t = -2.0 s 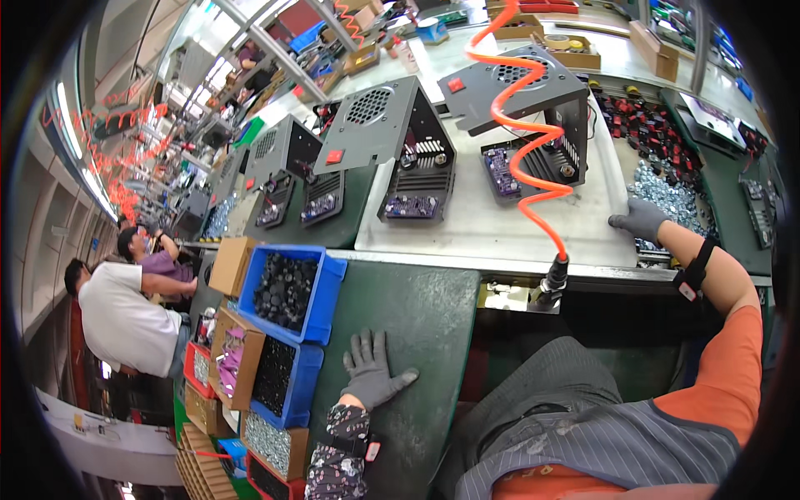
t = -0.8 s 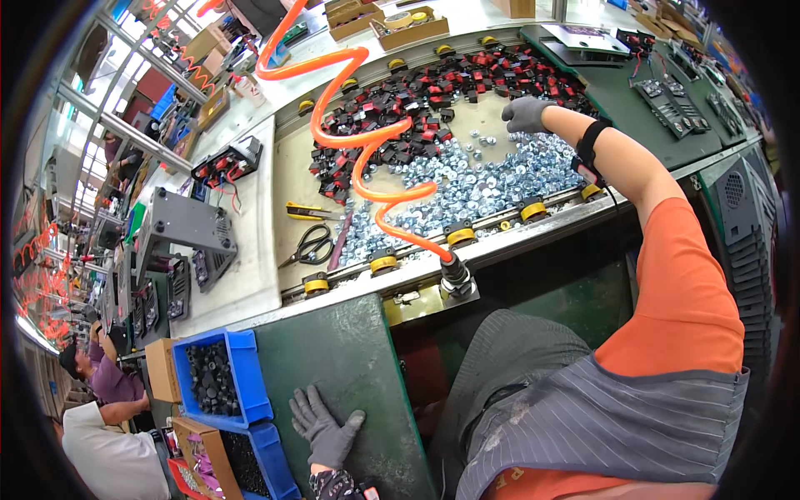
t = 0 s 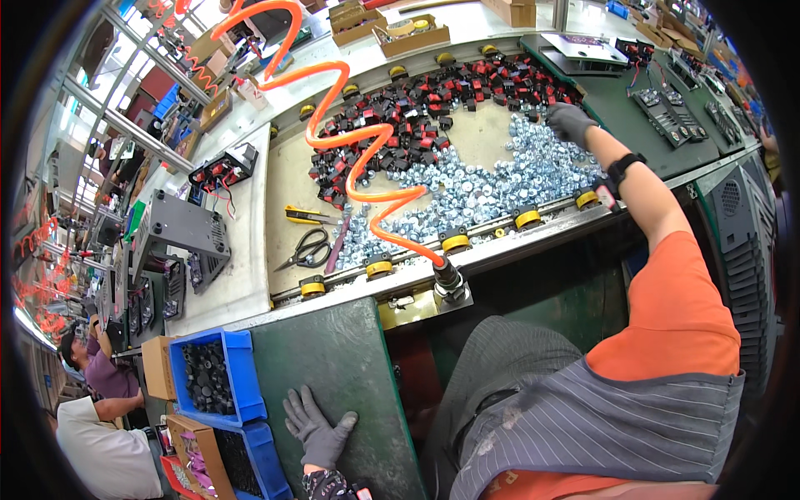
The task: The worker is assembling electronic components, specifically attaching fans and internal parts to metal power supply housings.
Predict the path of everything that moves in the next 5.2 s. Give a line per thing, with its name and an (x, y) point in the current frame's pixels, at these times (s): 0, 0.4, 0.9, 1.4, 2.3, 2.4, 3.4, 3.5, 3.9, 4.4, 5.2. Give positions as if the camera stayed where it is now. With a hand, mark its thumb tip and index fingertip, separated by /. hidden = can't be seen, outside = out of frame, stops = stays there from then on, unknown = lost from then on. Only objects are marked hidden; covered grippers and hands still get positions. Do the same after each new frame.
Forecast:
dark green work pallet: (631, 109) (634, 106) (646, 111) (589, 143) (382, 206) (374, 204) (312, 242) (300, 248) (299, 242) (286, 250) (316, 241)
right hand: (541, 122)/(539, 119) (613, 138)/(622, 143) (606, 152)/(606, 141) (492, 189)/(499, 180) (465, 166)/(465, 165) (448, 172)/(450, 170) (433, 188)/(432, 187) (444, 166)/(451, 177) (456, 154)/(450, 165) (457, 159)/(456, 169) (454, 163)/(438, 159)

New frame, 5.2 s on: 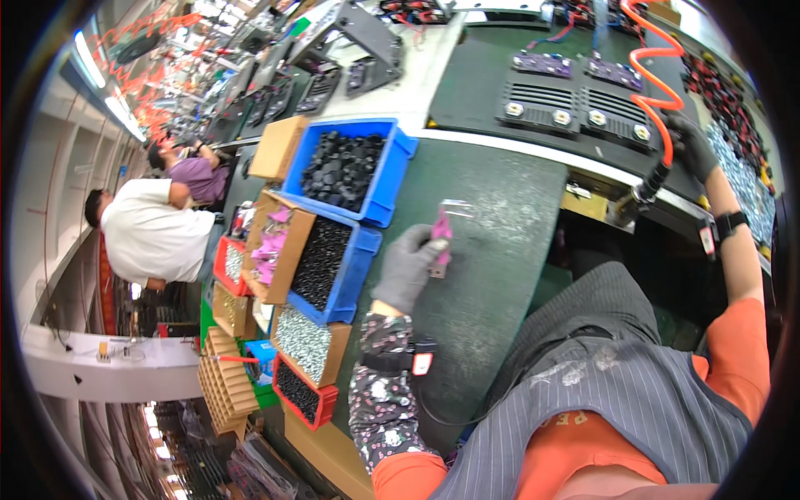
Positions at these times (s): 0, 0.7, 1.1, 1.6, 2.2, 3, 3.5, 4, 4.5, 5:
pink-sleeved metal connector strip: (440, 235) (469, 224) (492, 175) (542, 108) (547, 110) (550, 114) (547, 94) stops
pink-sleeved metal connector strip: (446, 242) (485, 229) hidden hidden hidden hidden (473, 219) (458, 212) (612, 123) (635, 125)
silver flange bolt: hidden hidden hidden hidden hidden hidden hidden hidden (672, 123) (651, 123)
left hand: (438, 240)/(432, 233) (491, 257)/(472, 253) (483, 191)/(473, 188) (536, 98)/(529, 98) (544, 96)/(530, 98) (541, 90)/(529, 88) (470, 179)/(457, 165) (460, 240)/(448, 237) (606, 116)/(599, 114) (634, 108)/(624, 105)
right hand: (673, 125)/(661, 113) (676, 122)/(663, 118) (663, 116)/(648, 119) (608, 115)/(595, 104) (568, 119)/(551, 111) (563, 112)/(560, 107) (564, 117)/(570, 107) (630, 111)/(618, 100) (674, 127)/(662, 112) (648, 139)/(637, 127)

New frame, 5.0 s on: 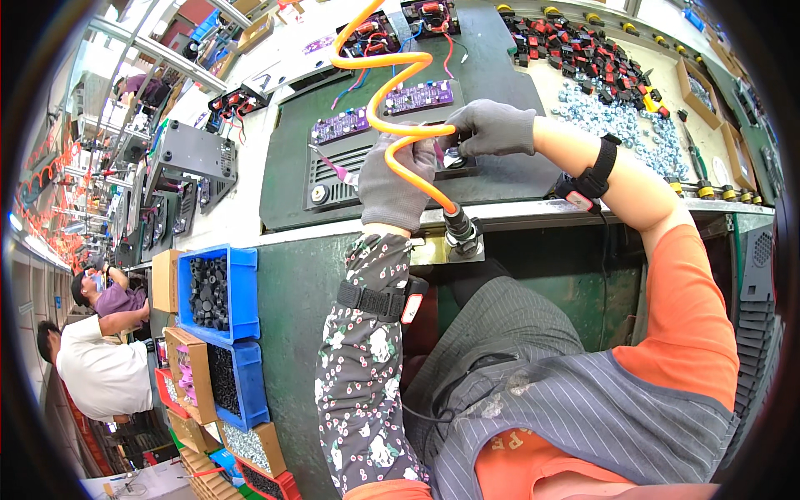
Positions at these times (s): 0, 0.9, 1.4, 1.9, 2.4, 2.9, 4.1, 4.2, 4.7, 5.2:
pink-sleeved metal connector strip: (439, 150) (440, 139) stops
left hand: (430, 133)/(421, 133) (432, 130)/(424, 127) (413, 184)/(404, 183) (320, 287)/(323, 280) (317, 293)/(318, 286) (313, 299)/(314, 293) (316, 290)/(316, 284) (315, 287)/(316, 280) (358, 233)/(358, 224) (347, 251)/(345, 243)
right hand: (467, 152)/(451, 144) (458, 143)/(459, 131) (457, 146)/(460, 139) (461, 153)/(466, 138) (591, 95)/(596, 92) (596, 97)/(586, 75) (517, 160)/(499, 143) (544, 141)/(521, 108) unknown

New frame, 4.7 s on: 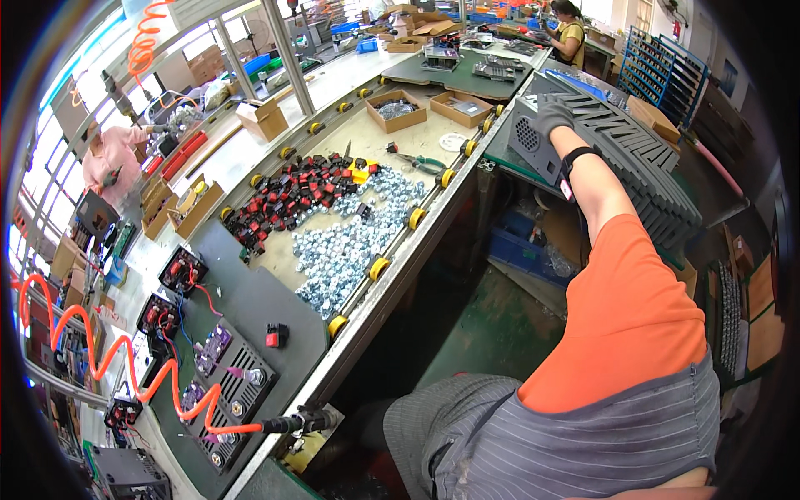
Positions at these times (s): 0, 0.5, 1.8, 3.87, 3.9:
gray vented metal housing: (535, 137) (531, 138) (379, 214) outside outside
left hand: (270, 464)/(265, 458) (274, 481)/(269, 476) outside outside outside
right hand: (530, 121)/(539, 96) (518, 108)/(522, 99) (431, 187)/(393, 189) outside outside

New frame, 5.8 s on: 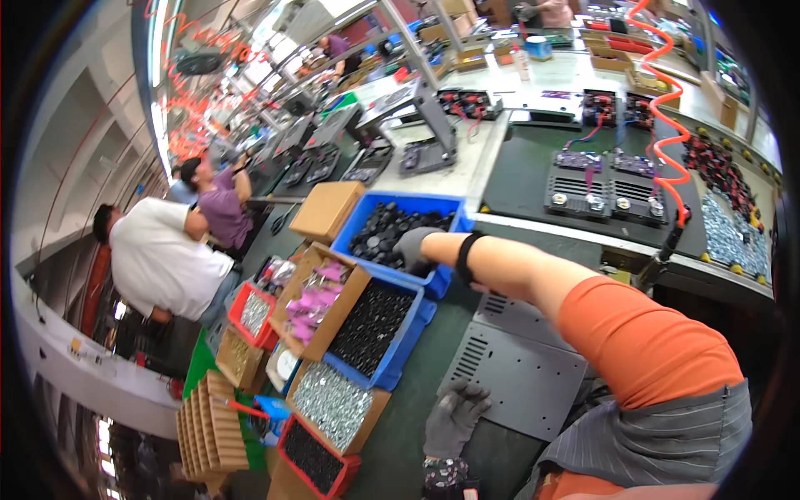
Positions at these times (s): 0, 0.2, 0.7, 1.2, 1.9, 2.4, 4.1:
handful of black rubber feet: hidden hidden (412, 253) (481, 324) (511, 340) (514, 352) (506, 344)
left hand: (444, 400)/(460, 384) (448, 396)/(466, 380) (449, 392)/(465, 376) (481, 380)/(458, 358) (503, 356)/(491, 338) (498, 372)/(484, 356) (419, 402)/(420, 388)
right hand: (410, 277)/(400, 260) (412, 267)/(412, 258) (412, 253)/(402, 246) (498, 335)/(476, 333) (544, 339)/(524, 310) (550, 343)/(537, 329) (531, 258)/(514, 274)

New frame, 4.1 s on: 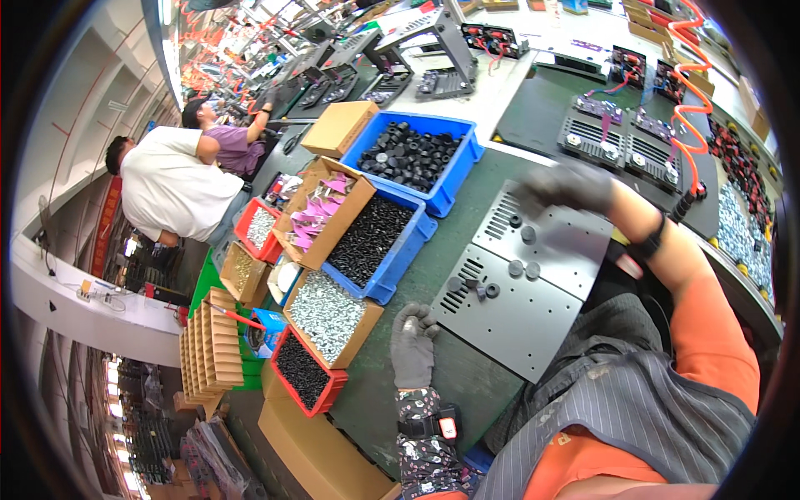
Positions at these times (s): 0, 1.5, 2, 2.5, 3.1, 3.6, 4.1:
pneumatic screwdriver with orange coiled hose: (679, 210) (589, 113) (607, 119) (613, 131) (612, 129) (587, 127) (618, 165)
handful of small silver screws: hidden hidden hidden (329, 309) (303, 327) (312, 349) (393, 345)
left hand: (411, 319)/(414, 305) (410, 322)/(414, 306) (315, 292)/(304, 288) (341, 315)/(331, 311) (297, 314)/(300, 309) (301, 337)/(298, 327) (380, 336)/(377, 321)
right hand: (539, 185)/(520, 200) (564, 146)/(563, 104) (586, 155)/(579, 129) (592, 164)/(586, 136) (588, 158)/(583, 131) (567, 151)/(569, 135) (570, 209)/(545, 159)

